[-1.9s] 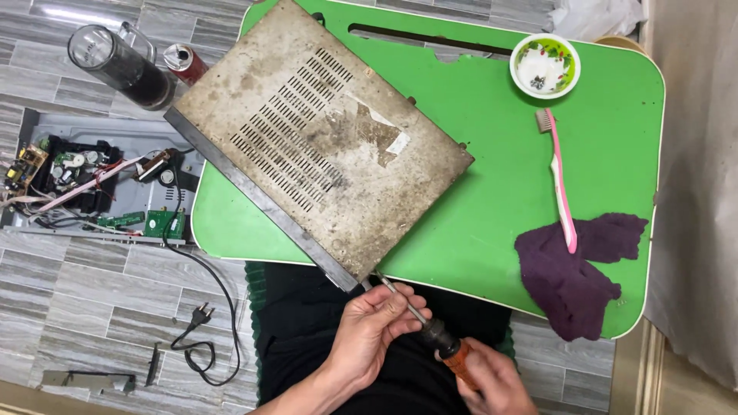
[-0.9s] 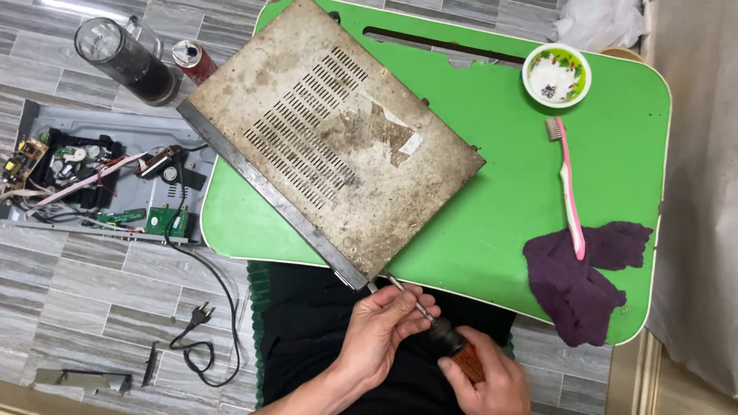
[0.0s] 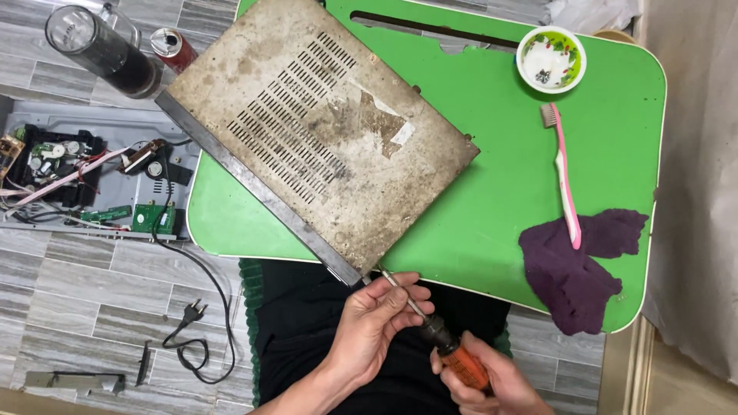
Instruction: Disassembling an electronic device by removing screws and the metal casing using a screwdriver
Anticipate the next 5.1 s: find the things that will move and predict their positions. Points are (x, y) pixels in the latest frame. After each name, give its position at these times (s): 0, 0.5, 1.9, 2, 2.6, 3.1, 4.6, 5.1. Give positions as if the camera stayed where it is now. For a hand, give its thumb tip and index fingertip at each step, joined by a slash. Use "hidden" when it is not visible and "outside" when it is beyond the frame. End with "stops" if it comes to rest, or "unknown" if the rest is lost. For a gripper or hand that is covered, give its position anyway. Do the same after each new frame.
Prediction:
orange-handled screwdriver: (438, 333) (434, 330) (439, 316) (438, 317) (438, 320) (435, 319) (527, 195) (496, 190)
left hand: (403, 292)/(417, 279) (401, 292)/(412, 286) (270, 52)/(203, 9) (271, 52)/(203, 6) (273, 49)/(207, 7) (269, 53)/(205, 7) (218, 71)/(146, 19) (277, 215)/(217, 176)
right hand: (469, 336)/(434, 362) (454, 353)/(446, 332) (441, 340)/(453, 314) (444, 341)/(445, 325) (439, 339)/(456, 310) (442, 334)/(439, 329) (488, 213)/(495, 180) (466, 209)/(486, 163)

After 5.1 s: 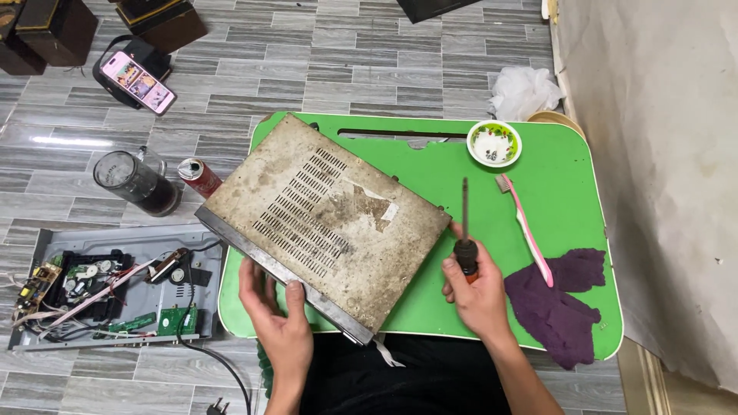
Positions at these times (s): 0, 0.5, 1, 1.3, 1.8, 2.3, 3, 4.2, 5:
dirty metal-cased electronic device: (325, 226) (317, 221) (313, 222) (306, 223) (308, 218) (313, 212) (312, 213) (317, 203) (317, 203)
orange-handled screwdriver: (466, 244) (462, 266) (425, 312) (429, 308) (479, 119) (471, 122) (464, 127) (542, 217) (476, 369)
left hand: (297, 285)/(249, 260) (279, 268)/(234, 231) (247, 252)/(233, 199) (241, 248)/(232, 199) (223, 268)/(219, 233) (226, 260)/(223, 228) (222, 258)/(218, 227) (258, 307)/(253, 287) (442, 364)/(443, 362)
right hand: (446, 263)/(454, 225) (440, 284)/(440, 267) (412, 330)/(424, 328) (419, 325)/(415, 318) (497, 142)/(494, 130) (495, 140)/(488, 135) (483, 144)/(483, 137) (512, 247)/(517, 236) (468, 404)/(463, 365)

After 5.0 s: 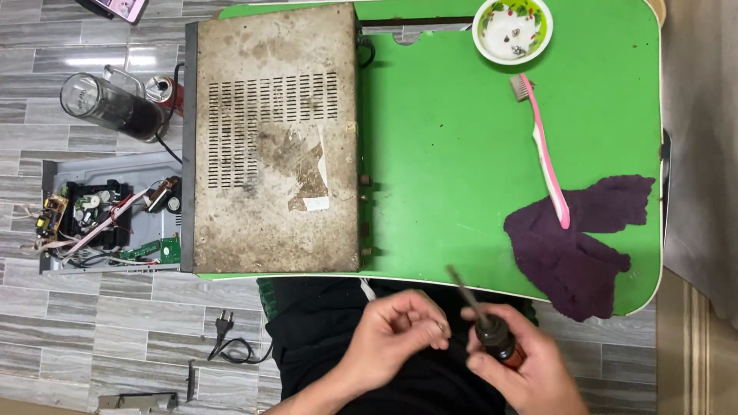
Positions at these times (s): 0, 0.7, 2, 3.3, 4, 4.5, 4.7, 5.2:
dirty metal-cased electronic device: (272, 142) (272, 142) (272, 142) (267, 146) (266, 142) (263, 149) stops
orange-handled screwdriver: (488, 326) (528, 370) (466, 283) (460, 291) (461, 278) (465, 273) stops
small metal screw: (445, 333) (422, 313) (372, 269) (363, 273) (364, 266) (367, 265) stops
left hand: (438, 331)/(440, 329) (420, 315)/(420, 310) (383, 278)/(398, 263) (349, 278)/(318, 227) (354, 268)/(320, 228) stops
right hand: (474, 364)/(472, 322) outside/(534, 354) (492, 310)/(463, 275) (487, 317)/(485, 280) (480, 299)/(479, 270) (510, 299)/(502, 265) (524, 266)/(501, 268) (533, 271)/(517, 263)

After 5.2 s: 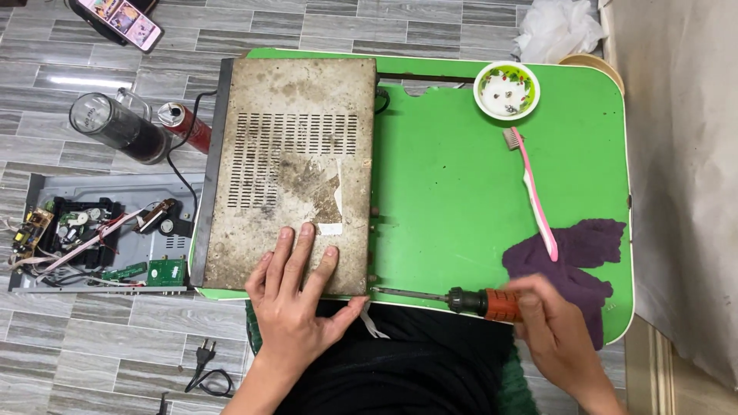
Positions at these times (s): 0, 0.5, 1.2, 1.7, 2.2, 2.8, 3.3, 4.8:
left hand: (365, 290)/(336, 248) (367, 291)/(337, 248) (369, 292)/(338, 247) (369, 292)/(337, 247) (371, 291)/(338, 245) (369, 292)/(338, 247) (370, 291)/(339, 247) (252, 255)/(213, 222)
right hand: (522, 302)/(507, 296) (520, 313)/(518, 284) (523, 303)/(515, 311) (519, 314)/(513, 288) (523, 319)/(522, 291) (526, 296)/(509, 304) (520, 305)/(515, 313) (494, 325)/(488, 294)

